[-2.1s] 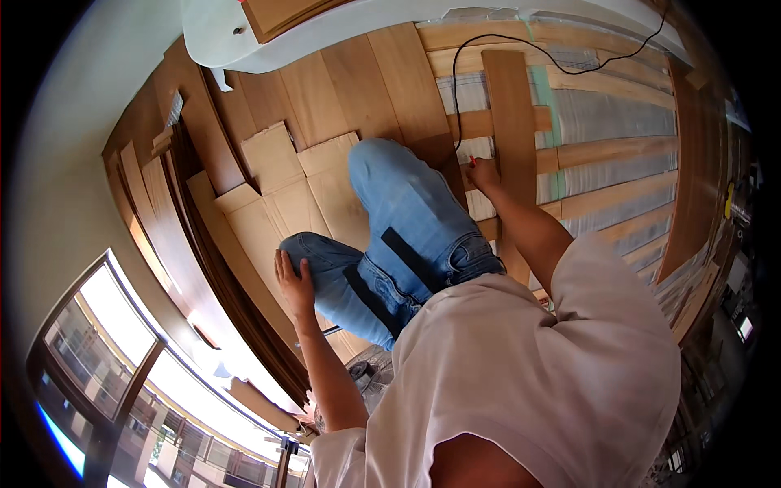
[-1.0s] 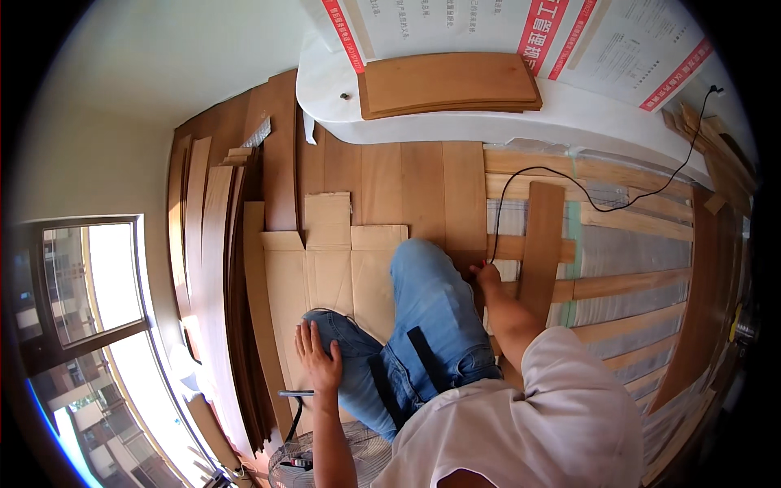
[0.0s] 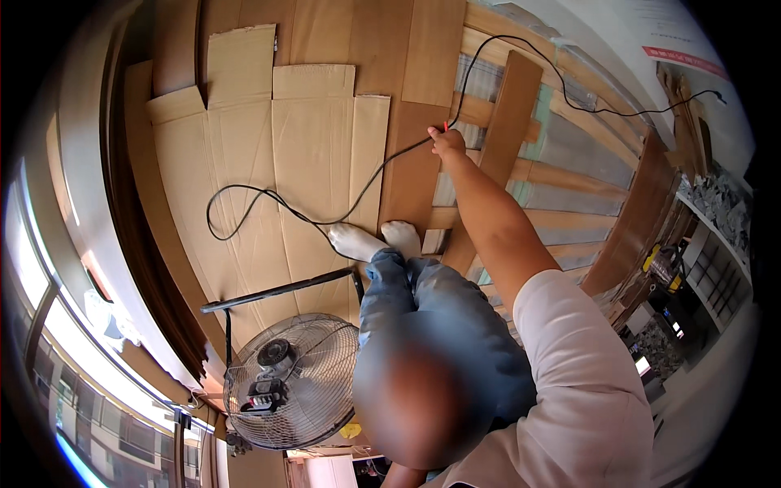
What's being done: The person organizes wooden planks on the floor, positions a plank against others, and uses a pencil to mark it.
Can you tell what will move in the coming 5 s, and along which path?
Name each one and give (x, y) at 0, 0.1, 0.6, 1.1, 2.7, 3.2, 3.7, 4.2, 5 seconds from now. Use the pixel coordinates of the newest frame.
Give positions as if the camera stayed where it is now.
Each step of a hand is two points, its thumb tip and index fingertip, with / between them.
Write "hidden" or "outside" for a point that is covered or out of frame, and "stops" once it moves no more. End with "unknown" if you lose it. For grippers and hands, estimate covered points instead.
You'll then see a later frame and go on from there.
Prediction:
red pencil: (445, 126) (451, 148) (596, 314) (677, 252) (639, 324) (564, 388) (604, 353) (636, 317) (660, 253)
left hand: (447, 372)/(439, 357) (460, 382)/(453, 367) (455, 396)/(453, 385) (508, 402)/(505, 394) unknown
right hand: (428, 130)/(436, 139) (439, 149)/(445, 157) (585, 322)/(582, 324) (667, 259)/(665, 263) (635, 323)/(636, 318) (569, 382)/(574, 373) (607, 388)/(608, 377) (634, 319)/(635, 313) (656, 261)/(657, 262)

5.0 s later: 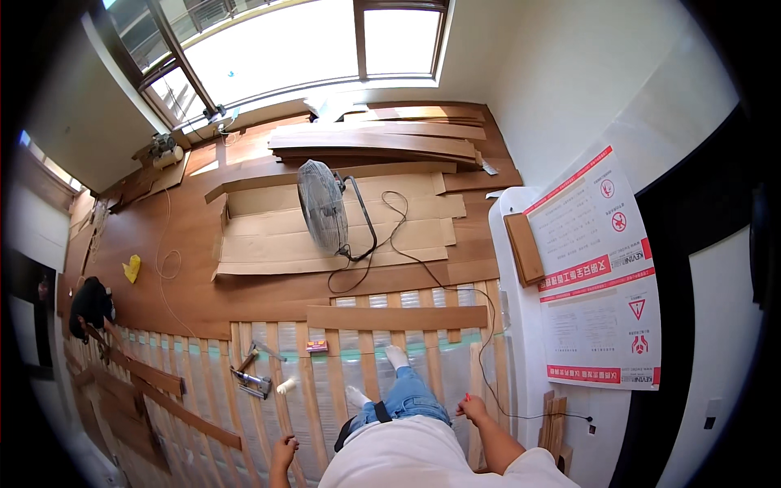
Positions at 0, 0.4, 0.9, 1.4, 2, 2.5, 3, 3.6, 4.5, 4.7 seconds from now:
red pencil: (466, 398) (468, 347) (420, 325) (343, 334) (240, 257) (192, 212) hidden hidden hidden hidden
left hand: (295, 439)/(295, 436) (322, 451)/(323, 447) (342, 457)/(346, 455) (277, 441)/(280, 439) (261, 394)/(264, 395) (238, 380)/(243, 378) (204, 348)/(208, 349) (158, 346)/(160, 345) (168, 332)/(172, 333) (193, 336)/(196, 337)
right hand: (459, 404)/(458, 406) (468, 353)/(466, 354) (416, 336)/(415, 336) (344, 339)/(347, 340) (245, 264)/(246, 263) (196, 212)/(198, 213) (209, 225)/(211, 224) (180, 242)/(184, 244) (165, 223)/(167, 219) (166, 223)/(167, 222)

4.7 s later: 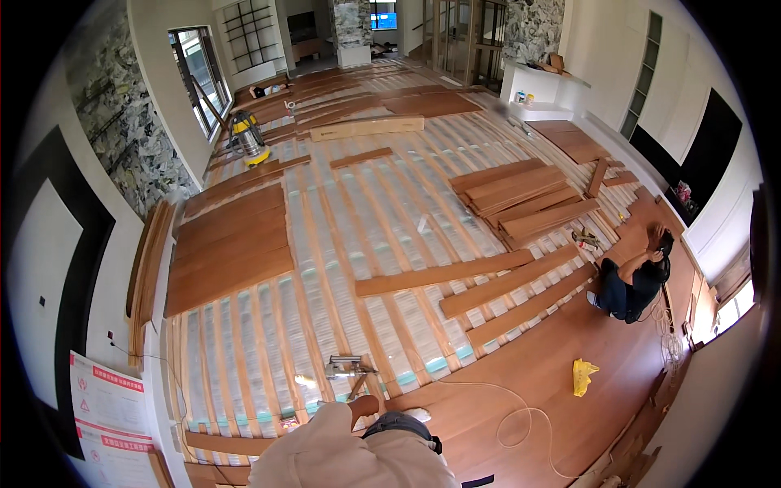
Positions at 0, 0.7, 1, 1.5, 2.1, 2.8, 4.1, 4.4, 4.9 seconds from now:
left hand: (372, 413)/(369, 412) (412, 392)/(414, 392) (406, 392)/(406, 393) (518, 398)/(517, 398) (525, 414)/(523, 415) (566, 481)/(564, 481) outside outside unknown

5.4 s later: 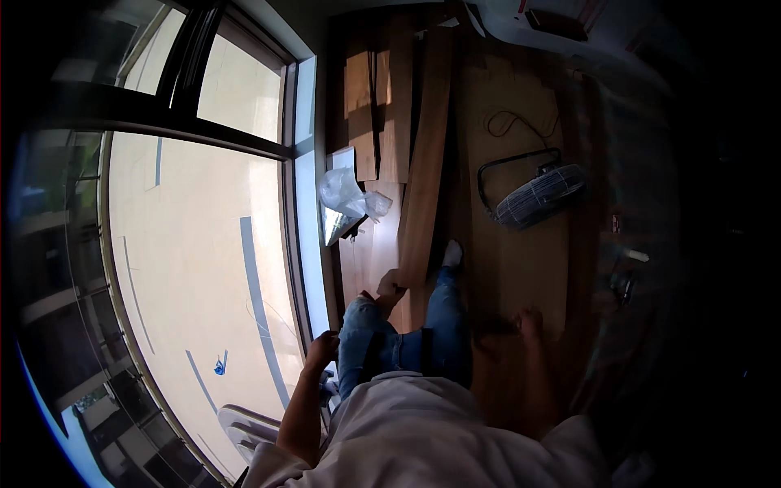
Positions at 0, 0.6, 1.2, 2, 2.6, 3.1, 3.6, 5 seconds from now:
red pencil: hidden hidden (391, 203) (405, 262) hidden hidden hidden hidden
clear bubble wrap: (353, 199) (358, 198) (370, 247) (369, 252) (385, 227) stops
white plastic bag: (340, 166) (340, 166) (340, 166) (334, 227) (346, 208) stops
left hand: (338, 338)/(336, 334) (348, 199)/(350, 180) (352, 269)/(352, 260) (344, 279)/(344, 279) (335, 251)/(339, 253) (378, 163)/(381, 163) (374, 186)/(375, 185) (322, 214)/(322, 215)
right hand: (520, 308)/(517, 313) (451, 336)/(460, 330) (384, 210)/(389, 202) (403, 263)/(401, 264) (471, 316)/(473, 318) (445, 465)/(444, 468) (425, 446)/(423, 446) (474, 466)/(468, 468)

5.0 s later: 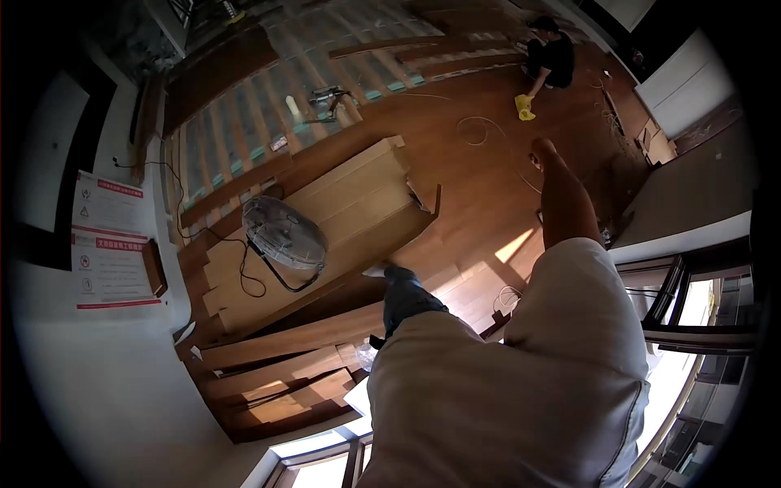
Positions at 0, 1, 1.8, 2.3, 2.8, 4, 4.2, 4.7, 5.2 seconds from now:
red pencil: hidden hidden (404, 69) hidden hidden (427, 217) (426, 193) (425, 120) (426, 117)
left hand: (376, 413)/(379, 411) (389, 396)/(392, 396) (327, 378)/(331, 380) (307, 297)/(308, 295) (301, 240)/(304, 241) (271, 210)/(274, 216) (271, 201)/(274, 205) (290, 185)/(292, 190) (298, 192)/(303, 197)
right hand: (535, 157)/(539, 162) (462, 219)/(457, 221) (402, 77)/(401, 63) (530, 119)/(527, 120) (470, 275)/(475, 274) (421, 224)/(421, 227) (419, 192)/(418, 196) (423, 120)/(421, 124) (420, 127)/(422, 123)

